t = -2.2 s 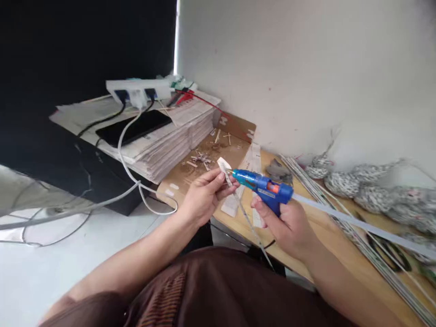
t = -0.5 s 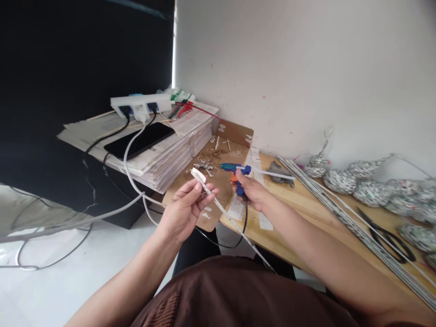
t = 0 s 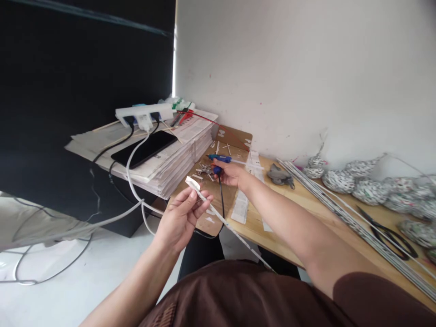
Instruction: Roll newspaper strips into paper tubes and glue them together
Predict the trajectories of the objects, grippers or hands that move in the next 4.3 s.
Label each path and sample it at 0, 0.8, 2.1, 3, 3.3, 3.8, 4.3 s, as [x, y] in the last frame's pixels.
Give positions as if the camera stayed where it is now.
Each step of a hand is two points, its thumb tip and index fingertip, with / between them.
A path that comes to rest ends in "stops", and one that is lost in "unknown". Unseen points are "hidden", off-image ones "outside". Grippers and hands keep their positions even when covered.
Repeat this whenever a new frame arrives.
rolled paper tube: [228, 225] [239, 221] [261, 213] [267, 217] [261, 211] [270, 222] [271, 225]
left hand: [197, 194]/[198, 188] [211, 188]/[212, 183] [237, 190]/[240, 187] [240, 191]/[239, 189] [239, 191]/[237, 188] [240, 192]/[241, 188] [241, 192]/[241, 189]
right hand: [213, 160]/[213, 166] [221, 207]/[224, 212] [255, 210]/[259, 217] [254, 202]/[252, 220] [254, 205]/[252, 216] [254, 206]/[258, 220] [255, 211]/[254, 225]

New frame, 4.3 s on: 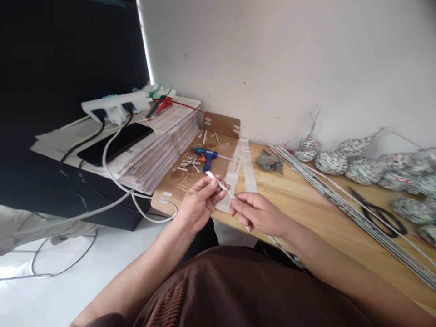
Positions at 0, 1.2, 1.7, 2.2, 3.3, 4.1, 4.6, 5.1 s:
rolled paper tube: [249, 213] [259, 218] [262, 220] [265, 221] [264, 218] [264, 223] stops
left hand: [218, 182]/[219, 179] [226, 182]/[226, 179] [229, 179]/[232, 179] [234, 183]/[234, 178] [234, 180]/[230, 181] [234, 184]/[236, 178] [234, 184]/[232, 184] [232, 183]/[233, 180]
right hand: [232, 201]/[233, 214] [244, 200]/[244, 217] [246, 198]/[242, 213] [250, 200]/[246, 218] [252, 202]/[245, 217] [252, 203]/[247, 219] [254, 205]/[252, 223] [255, 207]/[255, 223]

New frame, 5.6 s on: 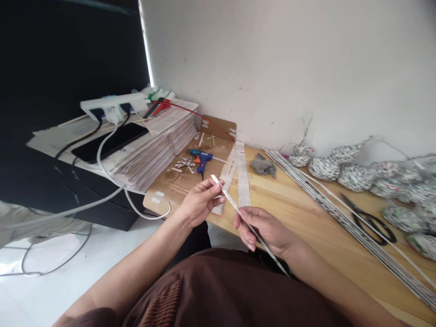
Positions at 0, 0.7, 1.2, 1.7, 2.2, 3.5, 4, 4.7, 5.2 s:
rolled paper tube: [249, 226] [250, 225] [247, 222] [246, 221] [246, 222] [248, 224] [244, 224] [405, 254] [397, 258]
left hand: [221, 187]/[221, 185] [222, 187]/[224, 182] [222, 186]/[222, 185] [222, 185]/[222, 188] [222, 186]/[221, 189] [221, 183]/[227, 181] [213, 178]/[214, 178] [215, 184]/[215, 183] [219, 193]/[217, 198]
right hand: [240, 210]/[237, 226] [240, 206]/[236, 221] [238, 210]/[234, 222] [236, 210]/[235, 223] [236, 212]/[234, 223] [242, 208]/[235, 223] [242, 217]/[235, 232] [342, 204]/[336, 203] [337, 203]/[331, 197]

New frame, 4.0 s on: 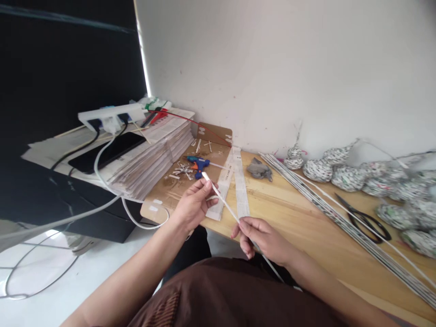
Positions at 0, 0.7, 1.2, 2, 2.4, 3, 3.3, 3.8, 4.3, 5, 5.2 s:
rolled paper tube: [243, 229] [399, 251] [393, 256] hidden hidden hidden hidden hidden hidden hidden hidden
newspaper strip: [240, 186] [240, 186] [240, 186] [244, 194] [241, 200] [243, 200] [244, 199] [242, 201] [249, 198] [250, 235] [252, 226]
left hand: [211, 183]/[212, 184] [214, 190]/[213, 189] [217, 198]/[216, 203] [245, 243]/[254, 227] [242, 248]/[248, 241] [239, 239]/[246, 232] [238, 233]/[242, 234] [237, 197]/[232, 196] [244, 202]/[239, 199] [220, 252]/[218, 265] [228, 252]/[227, 256]
right hand: [241, 221]/[235, 237] [337, 204]/[332, 204] [332, 203]/[326, 198] [270, 213]/[266, 212] [252, 219]/[245, 214] [261, 172]/[252, 168] [254, 171]/[253, 165] [242, 205]/[238, 209] [257, 187]/[253, 189] [273, 172]/[269, 175] [274, 172]/[269, 175]

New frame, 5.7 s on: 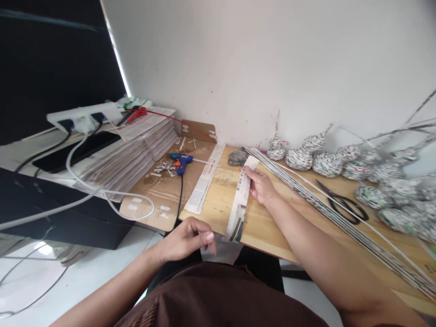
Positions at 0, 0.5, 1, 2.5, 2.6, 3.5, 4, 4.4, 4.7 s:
newspaper strip: [238, 207] [236, 208] [236, 208] [231, 202] [231, 202] [228, 201] stops
crumpled grey rag: [238, 158] [238, 158] [238, 158] hidden [232, 149] [235, 142] stops
left hand: [215, 237]/[216, 255] [227, 169]/[232, 178] [246, 163]/[240, 161] [232, 157]/[237, 158] [233, 157]/[237, 159] stops

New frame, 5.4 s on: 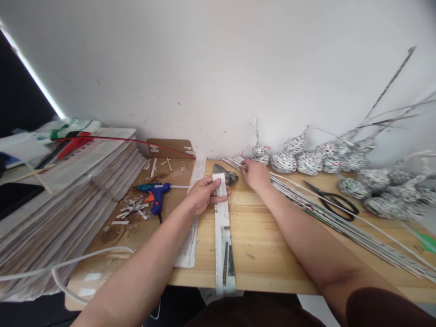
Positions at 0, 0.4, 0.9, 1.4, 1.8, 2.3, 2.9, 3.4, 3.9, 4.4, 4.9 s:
crumpled grey rag: [227, 174] [227, 174] [227, 174] [226, 173] [225, 175] [224, 177] [219, 170] stops
right hand: [242, 167]/[242, 166] [238, 169]/[235, 169] [220, 174]/[218, 181] [223, 178]/[224, 172] [224, 183]/[224, 174] [226, 185]/[221, 174] [227, 166]/[223, 185] [224, 177]/[218, 177] [224, 175]/[216, 171] [223, 179]/[217, 175] [222, 179]/[217, 177]

